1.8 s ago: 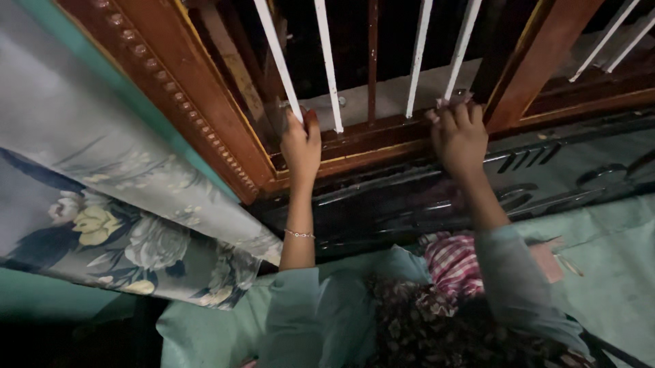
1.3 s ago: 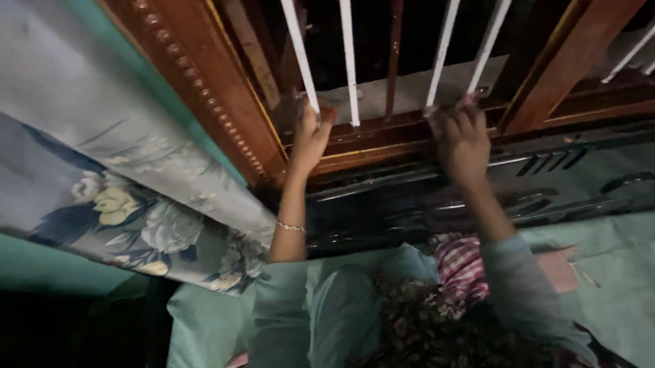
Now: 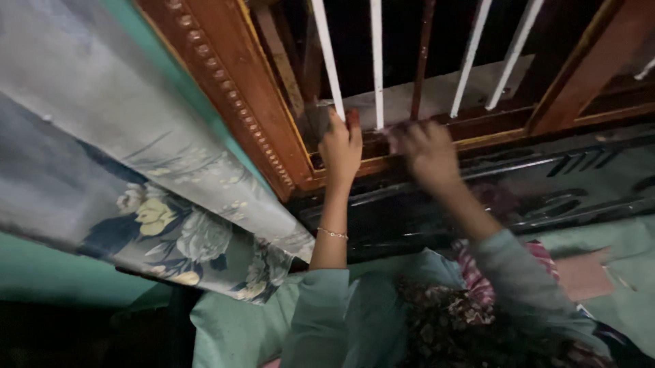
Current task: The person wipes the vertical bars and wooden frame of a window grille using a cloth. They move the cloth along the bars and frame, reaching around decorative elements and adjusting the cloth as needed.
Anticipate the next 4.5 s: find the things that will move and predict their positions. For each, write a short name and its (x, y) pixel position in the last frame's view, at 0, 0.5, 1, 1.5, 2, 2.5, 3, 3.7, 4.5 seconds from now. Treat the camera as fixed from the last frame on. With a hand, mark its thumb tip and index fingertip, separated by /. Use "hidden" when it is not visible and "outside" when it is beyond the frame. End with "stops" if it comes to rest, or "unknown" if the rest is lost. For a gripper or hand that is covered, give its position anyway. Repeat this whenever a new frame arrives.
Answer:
pink patterned cloth: (399, 137) (511, 108) (502, 106) (351, 141) (349, 127) (345, 135) (351, 127) (357, 114) (358, 145)
left hand: (354, 113)/(342, 113) (358, 122)/(340, 114) (348, 108)/(362, 105) (303, 91)/(313, 83) (307, 82)/(333, 74) (302, 89)/(316, 73) (300, 89)/(323, 72) (326, 89)/(333, 76) (340, 120)/(346, 120)
right hand: (402, 143)/(396, 132) (518, 128)/(520, 102) (488, 123)/(490, 103) (346, 158)/(343, 142) (340, 153)/(339, 138) (347, 162)/(342, 140) (355, 145)/(337, 128) (346, 145)/(342, 129) (349, 164)/(359, 160)

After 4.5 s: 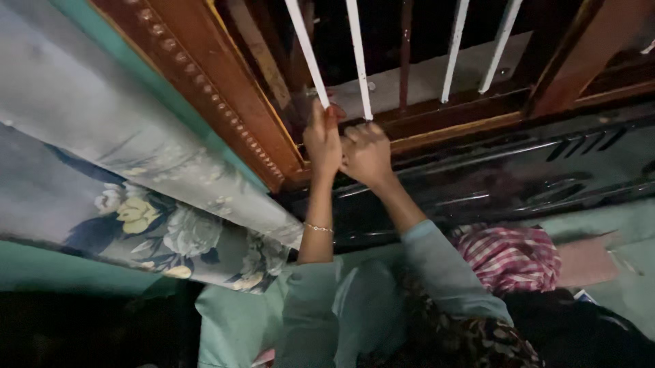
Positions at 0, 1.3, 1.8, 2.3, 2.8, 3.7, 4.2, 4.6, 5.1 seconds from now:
pink patterned cloth: (348, 135) (359, 121) (475, 109) (437, 103) (396, 96) (428, 91) hidden hidden hidden
left hand: (329, 110)/(337, 110) (344, 121)/(328, 106) (339, 119)/(327, 109) (335, 138)/(330, 117) (347, 145)/(349, 138) (346, 146)/(347, 137) (346, 140)/(348, 131) (345, 142)/(348, 135) (346, 146)/(348, 137)
right hand: (339, 153)/(349, 150) (343, 147)/(344, 122) (464, 118)/(468, 109) (480, 98)/(485, 95) (378, 101)/(374, 94) (407, 97)/(416, 92) (442, 118)/(437, 110) (482, 108)/(479, 101) (488, 107)/(499, 96)

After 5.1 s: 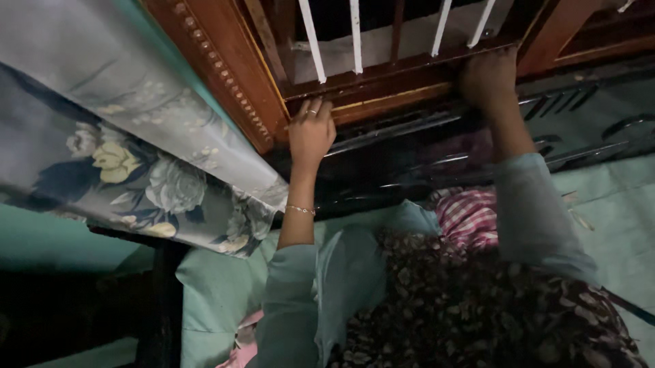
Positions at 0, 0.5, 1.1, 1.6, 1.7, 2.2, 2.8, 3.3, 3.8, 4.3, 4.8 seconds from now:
pink patterned cloth: hidden (399, 80) (411, 97) (433, 142) (444, 140) (432, 146) (437, 191) (522, 91) (579, 22) outside outside
left hand: (326, 114)/(328, 105) (326, 115)/(327, 103) (327, 115)/(328, 102) (422, 153)/(415, 133) (439, 145)/(431, 130) (410, 117)/(413, 116) (425, 151)/(425, 112) (450, 14)/outside (498, 6)/outside (505, 7)/outside (504, 5)/outside
right hand: (469, 69)/(480, 58) (407, 85)/(403, 84) (425, 87)/(409, 76) (453, 129)/(451, 124) (465, 130)/(460, 126) (547, 132)/(535, 132) (460, 184)/(449, 184) (522, 102)/(533, 77) (544, 18)/(569, 7) outside outside

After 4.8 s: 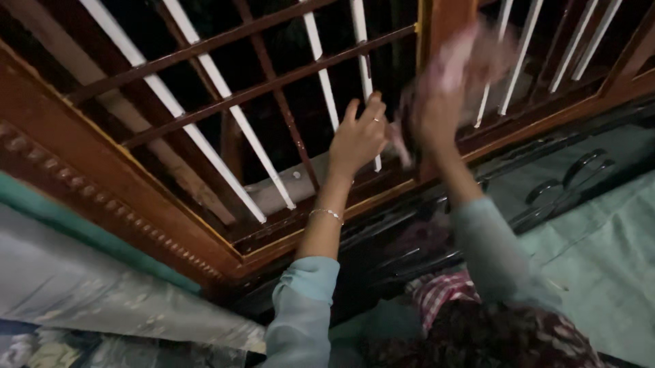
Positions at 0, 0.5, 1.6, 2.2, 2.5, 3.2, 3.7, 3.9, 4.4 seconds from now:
pink patterned cloth: (461, 63) (471, 37) (435, 113) (436, 123) (437, 123) (430, 127) stops
wood-framed glass window shutter: (225, 128) (225, 128) (225, 128) (218, 152) (220, 160) (228, 160) (235, 159) (249, 155) (266, 150)
left hand: (386, 127)/(372, 120) (389, 126)/(378, 111) (288, 191)/(278, 179) (279, 194)/(278, 192) (281, 210)/(277, 205) (264, 262)/(261, 244) (263, 284)/(261, 254) (260, 290)/(259, 264) (234, 297)/(238, 268)
right hand: (420, 90)/(423, 76) (428, 68)/(440, 46) (413, 139)/(412, 135) (412, 145)/(409, 141) (411, 145)/(410, 142) (408, 149)/(406, 143) (406, 146)/(410, 135) (401, 147)/(399, 141) (400, 149)/(395, 143)

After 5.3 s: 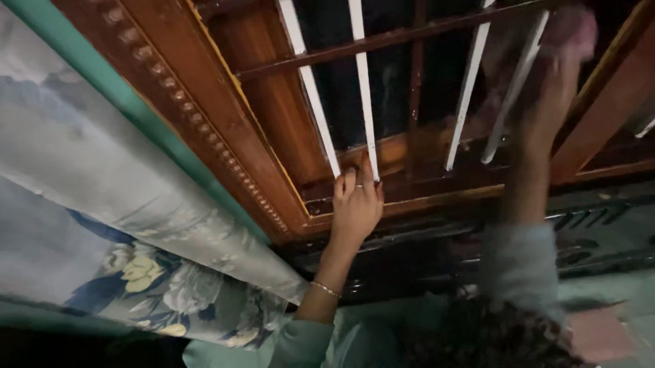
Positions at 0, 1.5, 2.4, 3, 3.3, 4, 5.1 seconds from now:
pink patterned cloth: (566, 35) (465, 29) (460, 81) (469, 104) (402, 166) (434, 54) (432, 80)
wood-framed glass window shutter: (394, 82) (407, 67) (398, 86) (399, 89) (400, 91) (388, 74) (394, 89)
left hand: (380, 184)/(364, 157) (355, 159)/(345, 138) (340, 127)/(326, 108) (341, 127)/(323, 109) (329, 129)/(324, 107) (321, 129)/(317, 99) (324, 138)/(315, 105)
right hand: (542, 59)/(531, 45) (432, 57)/(434, 48) (445, 78)/(456, 73) (489, 105)/(474, 92) (394, 173)/(392, 155) (393, 32)/(408, 24) (392, 71)/(402, 66)

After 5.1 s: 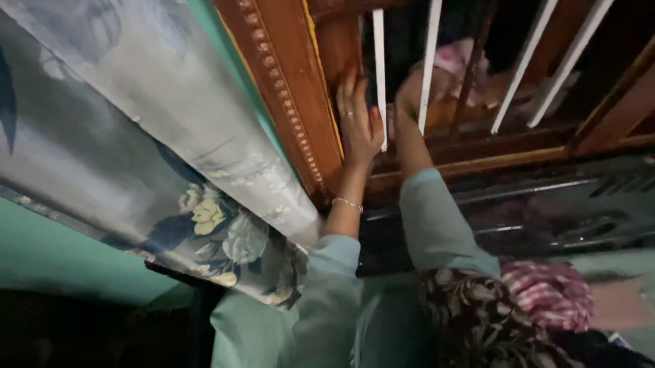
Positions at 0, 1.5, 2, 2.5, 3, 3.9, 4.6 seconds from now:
pink patterned cloth: (455, 67) (452, 43) (442, 40) (431, 124) (487, 26) outside outside
wood-framed glass window shutter: (450, 53) outside outside outside outside outside outside
left hand: (375, 107)/(364, 73) (405, 83)/(382, 52) (406, 90)/(388, 56) (401, 93)/(390, 59) stops
right hand: (415, 59)/(423, 55) (393, 52)/(391, 45) (402, 58)/(407, 43) (444, 129)/(451, 130) (512, 13)/(492, 5) outside outside

